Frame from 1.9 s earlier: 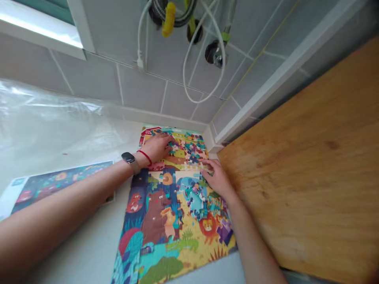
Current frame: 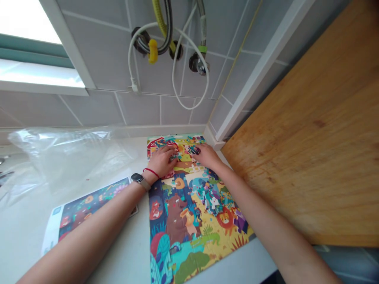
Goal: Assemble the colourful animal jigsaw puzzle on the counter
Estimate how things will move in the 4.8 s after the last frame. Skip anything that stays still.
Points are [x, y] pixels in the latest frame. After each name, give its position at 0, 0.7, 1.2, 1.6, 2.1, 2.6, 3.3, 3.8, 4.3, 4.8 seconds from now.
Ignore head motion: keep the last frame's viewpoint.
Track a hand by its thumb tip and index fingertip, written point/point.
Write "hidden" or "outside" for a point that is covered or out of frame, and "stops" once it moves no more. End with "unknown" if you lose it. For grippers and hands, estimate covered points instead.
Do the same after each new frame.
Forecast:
dark blue jigsaw piece: hidden hidden [196, 149] [197, 150] [190, 149] [167, 171] [171, 177] [168, 180] hidden hidden
left hand: [176, 159]/[178, 154] [175, 159]/[178, 156] [175, 158]/[177, 157] [175, 152]/[176, 151] [168, 143]/[173, 149] [167, 144]/[171, 148] [169, 145]/[172, 150] [170, 146]/[173, 150] [171, 146]/[173, 152] [173, 148]/[173, 157]
right hand: [193, 155]/[192, 149] [214, 210]/[202, 182] [192, 155]/[194, 149] [195, 156]/[196, 149] [185, 154]/[181, 151] [167, 174]/[161, 172] [170, 187]/[165, 177] [167, 189]/[164, 178] [153, 221]/[163, 184] [153, 211]/[162, 183]

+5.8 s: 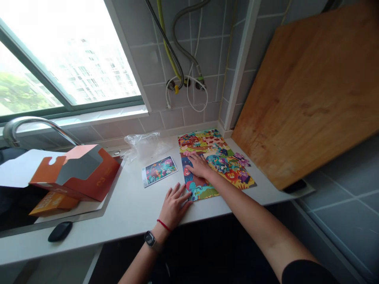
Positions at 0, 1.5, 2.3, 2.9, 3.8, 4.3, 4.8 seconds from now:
right hand: [186, 166]/[186, 156] [224, 185]/[217, 186] [222, 186]/[215, 185] [217, 187]/[210, 185] stops

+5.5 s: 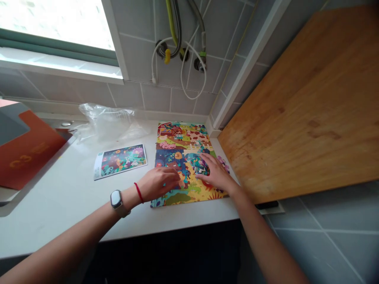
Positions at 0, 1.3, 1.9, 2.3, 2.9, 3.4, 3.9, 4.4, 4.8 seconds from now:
left hand: [179, 182]/[180, 184] [170, 169]/[176, 165] [170, 168]/[175, 167] stops
right hand: [196, 175]/[198, 155] [194, 155]/[192, 153] stops

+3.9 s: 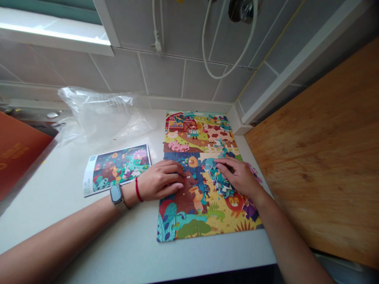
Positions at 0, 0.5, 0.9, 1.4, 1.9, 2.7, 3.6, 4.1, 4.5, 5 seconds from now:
bunch of teal and purple jigsaw pieces: [223, 184] [223, 184] [223, 184] [223, 184] [223, 184] [223, 184] [230, 173] [224, 177] [222, 178] [220, 178]
right hand: [218, 164]/[213, 163] [217, 165]/[212, 163] [216, 166]/[212, 163] [216, 166]/[211, 164] [215, 166]/[211, 163] [217, 166]/[211, 163] [223, 177]/[221, 159] [218, 187]/[215, 165] [218, 190]/[215, 170] [218, 191]/[215, 171]

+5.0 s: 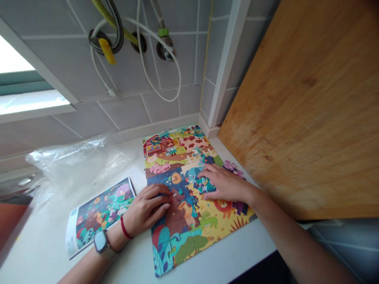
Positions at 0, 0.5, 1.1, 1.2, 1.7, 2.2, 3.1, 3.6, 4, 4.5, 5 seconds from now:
bunch of teal and purple jigsaw pieces: [204, 185] [203, 184] [196, 188] [195, 189] [199, 188] [210, 189] [205, 180] [207, 175] [212, 161] stops
left hand: [166, 204]/[173, 201] [167, 204]/[174, 202] [167, 203]/[174, 202] [167, 203]/[175, 202] [177, 208]/[184, 199] [209, 199]/[208, 167] [209, 191]/[199, 172] [208, 188]/[194, 163] [209, 193]/[195, 162] [211, 196]/[196, 162] [196, 173]/[189, 167]
right hand: [204, 198]/[198, 180] [204, 196]/[197, 180] [195, 197]/[190, 184] [195, 197]/[192, 186] [197, 202]/[195, 181] [209, 167]/[211, 173] [207, 176]/[210, 171] [208, 174]/[202, 165] [210, 168]/[208, 166] [210, 163]/[208, 159] [211, 161]/[209, 158]

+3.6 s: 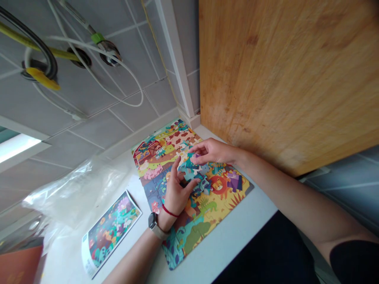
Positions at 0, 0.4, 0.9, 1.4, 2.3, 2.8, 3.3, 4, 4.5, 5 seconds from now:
bunch of teal and purple jigsaw pieces: [194, 166] [192, 151] [192, 150] [190, 150] [192, 148] [193, 145] [191, 149] [188, 155] [200, 174] [203, 170]
left hand: [199, 178]/[182, 158] [201, 181]/[181, 157] [203, 184]/[182, 156] [181, 167]/[177, 163] [195, 177]/[187, 165] [200, 178]/[181, 152] [193, 170]/[186, 160] [192, 171]/[179, 157] [189, 181]/[185, 160] [183, 171]/[178, 161]
right hand: [192, 165]/[188, 158] [191, 158]/[192, 157] [190, 154]/[190, 150] [190, 151]/[191, 149] [190, 146]/[193, 142] [191, 143]/[196, 138] [190, 147]/[193, 140] [185, 157]/[188, 151] [198, 185]/[188, 170] [203, 180]/[194, 168]

